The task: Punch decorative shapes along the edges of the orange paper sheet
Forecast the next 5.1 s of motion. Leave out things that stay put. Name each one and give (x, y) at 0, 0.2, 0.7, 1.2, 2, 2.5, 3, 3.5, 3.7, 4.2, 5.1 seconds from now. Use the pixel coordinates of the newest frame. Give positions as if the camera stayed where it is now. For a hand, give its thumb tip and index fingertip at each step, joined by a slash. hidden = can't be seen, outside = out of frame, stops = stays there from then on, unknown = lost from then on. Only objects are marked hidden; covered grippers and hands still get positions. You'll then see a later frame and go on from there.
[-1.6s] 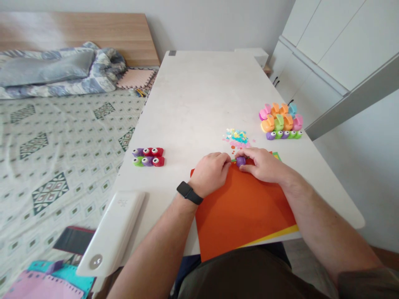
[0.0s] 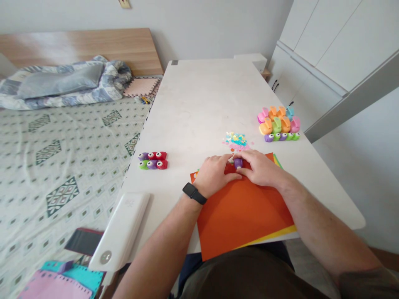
purple craft punch with eye: (238, 163) (240, 158) (250, 144) (252, 142) (247, 146) (268, 138) (272, 145) stops
left hand: (241, 176)/(235, 158) (235, 171)/(232, 160) (232, 168)/(232, 163) (232, 169)/(232, 165) (232, 169)/(233, 165) (232, 169)/(234, 170) stops
right hand: (239, 169)/(233, 161) (240, 165)/(234, 155) (249, 144)/(247, 141) (257, 135)/(247, 144) (250, 140)/(245, 145) (271, 132)/(270, 133) (272, 146)/(271, 144) (272, 138)/(274, 136) (251, 145)/(249, 148) (247, 147)/(245, 153) (246, 144)/(244, 151)

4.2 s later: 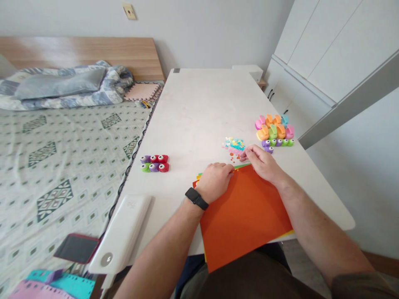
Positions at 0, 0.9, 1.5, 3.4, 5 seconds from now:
red craft punch with eye: (163, 168) (163, 168) (163, 168) (163, 168) (188, 152)
right hand: (246, 151)/(243, 157) (245, 149)/(243, 155) (248, 145)/(247, 151) (253, 140)/(249, 145) (181, 152)/(188, 148)

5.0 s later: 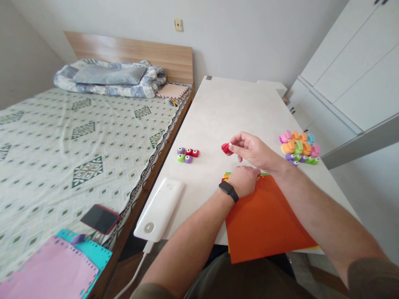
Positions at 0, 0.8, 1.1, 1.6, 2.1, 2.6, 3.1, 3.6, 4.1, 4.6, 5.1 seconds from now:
red craft punch with eye: (228, 149) (270, 168) (271, 167) (269, 173) (267, 172) stops
left hand: (258, 177)/(259, 178) (257, 174)/(257, 177) (257, 173)/(258, 176) (257, 173)/(258, 176) (258, 173)/(258, 176) (257, 174)/(258, 176) (258, 174)/(258, 177) (258, 174)/(258, 176) (275, 186)/(266, 171) (276, 184)/(265, 174) (273, 183)/(265, 174)
right hand: (228, 147)/(231, 145) (273, 174)/(265, 164) (273, 175)/(265, 164) (270, 179)/(262, 173) (269, 178)/(260, 170) (269, 179)/(261, 170) (269, 179)/(262, 173) (267, 179)/(263, 174) (267, 179)/(262, 174) (266, 179)/(266, 177) (265, 179)/(266, 177)

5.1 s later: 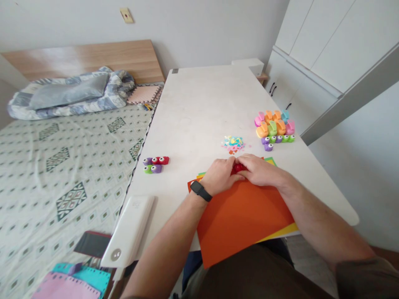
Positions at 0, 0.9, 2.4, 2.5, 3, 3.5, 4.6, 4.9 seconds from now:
red craft punch with eye: (239, 167) (240, 163) (241, 152) (241, 152) (243, 148) (281, 137) (278, 146) (277, 146)
left hand: (245, 176)/(238, 168) (235, 174)/(233, 161) (230, 172)/(233, 166) stops
right hand: (238, 172)/(238, 171) (237, 170)/(232, 162) (241, 148)/(238, 151) (241, 148)/(238, 150) (243, 145)/(240, 145) (277, 140)/(278, 136) (275, 150)/(279, 142) (275, 150)/(277, 144)

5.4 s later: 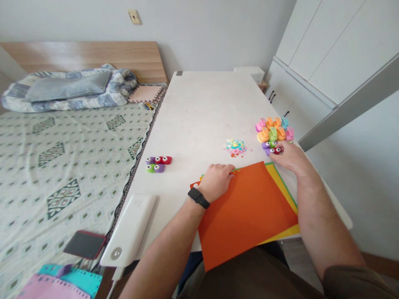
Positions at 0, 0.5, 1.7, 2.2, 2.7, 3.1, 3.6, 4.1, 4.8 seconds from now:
red craft punch with eye: (167, 160) (167, 160) (167, 160) (167, 158) (185, 145) (244, 148) (252, 157) (245, 164) (244, 165)
right hand: (269, 154)/(275, 150) (269, 153)/(276, 147) (213, 153)/(210, 144) (162, 162)/(166, 159) (182, 147)/(186, 145) (241, 155)/(241, 142) (251, 164)/(248, 152) (247, 170)/(239, 161) (246, 171)/(238, 161)

